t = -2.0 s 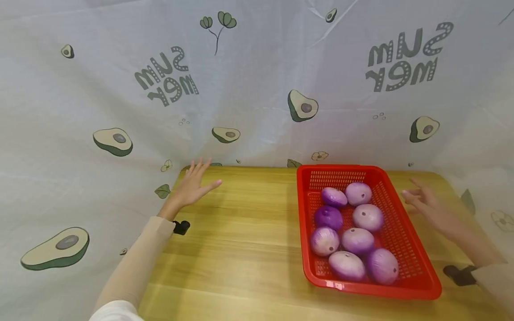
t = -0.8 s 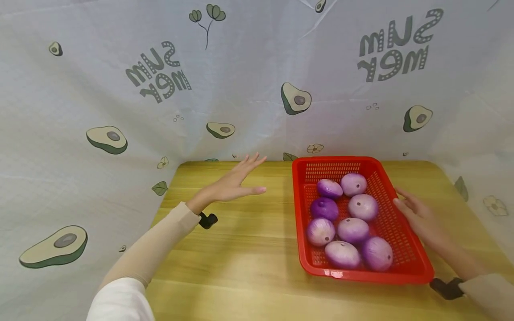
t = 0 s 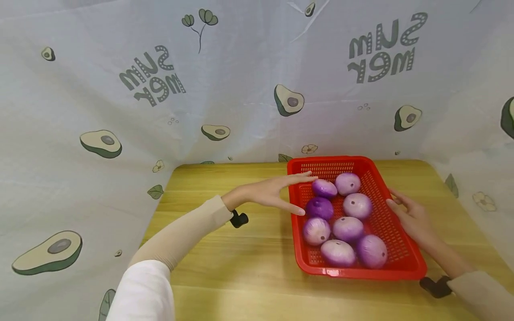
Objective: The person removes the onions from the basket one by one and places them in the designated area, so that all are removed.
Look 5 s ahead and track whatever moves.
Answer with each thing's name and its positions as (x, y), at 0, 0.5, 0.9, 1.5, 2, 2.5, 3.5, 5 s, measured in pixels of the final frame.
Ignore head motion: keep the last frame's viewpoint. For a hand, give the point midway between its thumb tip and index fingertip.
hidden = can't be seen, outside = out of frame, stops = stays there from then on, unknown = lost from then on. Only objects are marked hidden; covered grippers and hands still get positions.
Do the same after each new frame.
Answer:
purple and white onion: (338, 253) (338, 253) (338, 253) (338, 253) (338, 253) (340, 252) (343, 253) (339, 223)
left hand: (321, 196) (341, 218) (346, 233) (351, 244) (355, 251) (353, 257) (356, 255) (345, 216)

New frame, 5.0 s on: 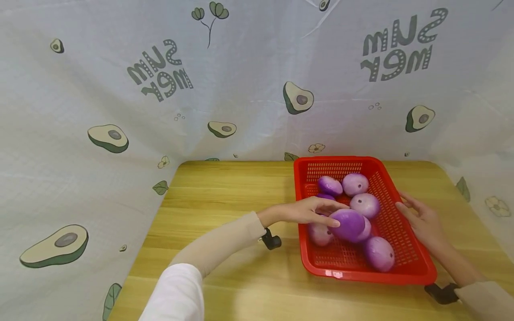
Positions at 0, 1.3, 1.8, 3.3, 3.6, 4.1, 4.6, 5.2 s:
purple and white onion: (348, 225) (293, 171) (262, 167) (227, 178) stops
left hand: (354, 219) (297, 169) (266, 166) (230, 176) (229, 177) (226, 177) (221, 177) (219, 170)

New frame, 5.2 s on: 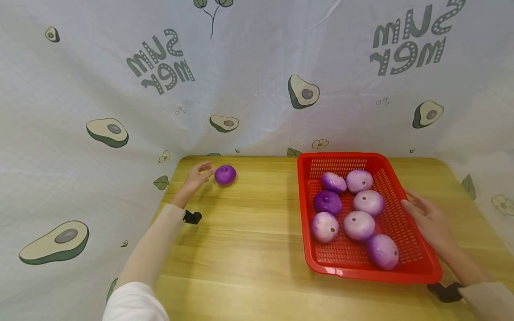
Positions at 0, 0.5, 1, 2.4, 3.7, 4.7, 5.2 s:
left hand: (221, 166) (246, 156) (287, 164) (340, 211) (340, 228) (341, 234) (344, 232)

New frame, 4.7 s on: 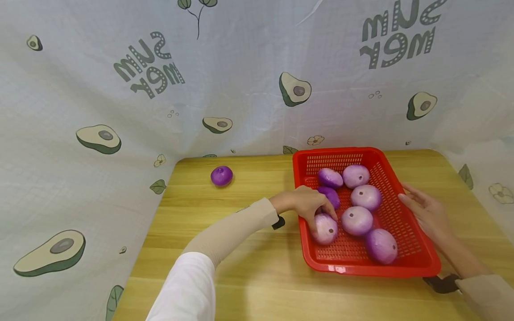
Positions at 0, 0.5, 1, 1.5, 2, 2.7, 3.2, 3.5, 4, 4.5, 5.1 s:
pale purple onion: (324, 229) (328, 227) (332, 217) (324, 196) (305, 185) (274, 174) (259, 173) (255, 173) stops
left hand: (338, 231) (341, 228) (344, 215) (333, 193) (313, 183) (282, 173) (269, 172) (265, 171) stops

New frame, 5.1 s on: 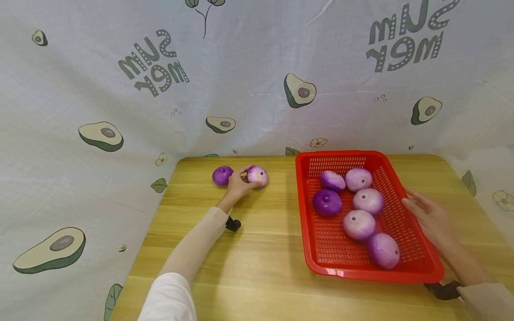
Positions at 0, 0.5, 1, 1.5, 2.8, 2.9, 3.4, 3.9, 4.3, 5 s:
left hand: (266, 174) (266, 169) (281, 161) (306, 170) (346, 199) (346, 199) (345, 200) (342, 203) (343, 205) (344, 210)

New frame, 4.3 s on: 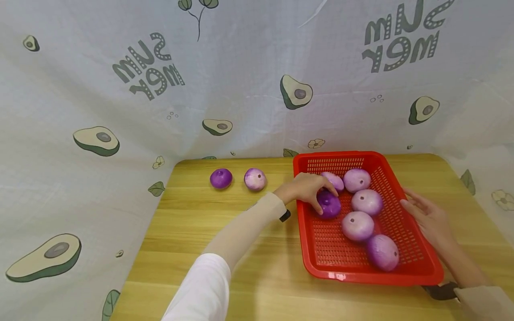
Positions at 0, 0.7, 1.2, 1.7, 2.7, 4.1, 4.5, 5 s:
dark purple onion: (328, 205) (327, 208) (333, 200) (334, 192) (297, 186) (209, 174) (195, 174) (188, 176)
left hand: (342, 206) (342, 211) (350, 203) (349, 193) (311, 183) (217, 169) (202, 169) (193, 171)

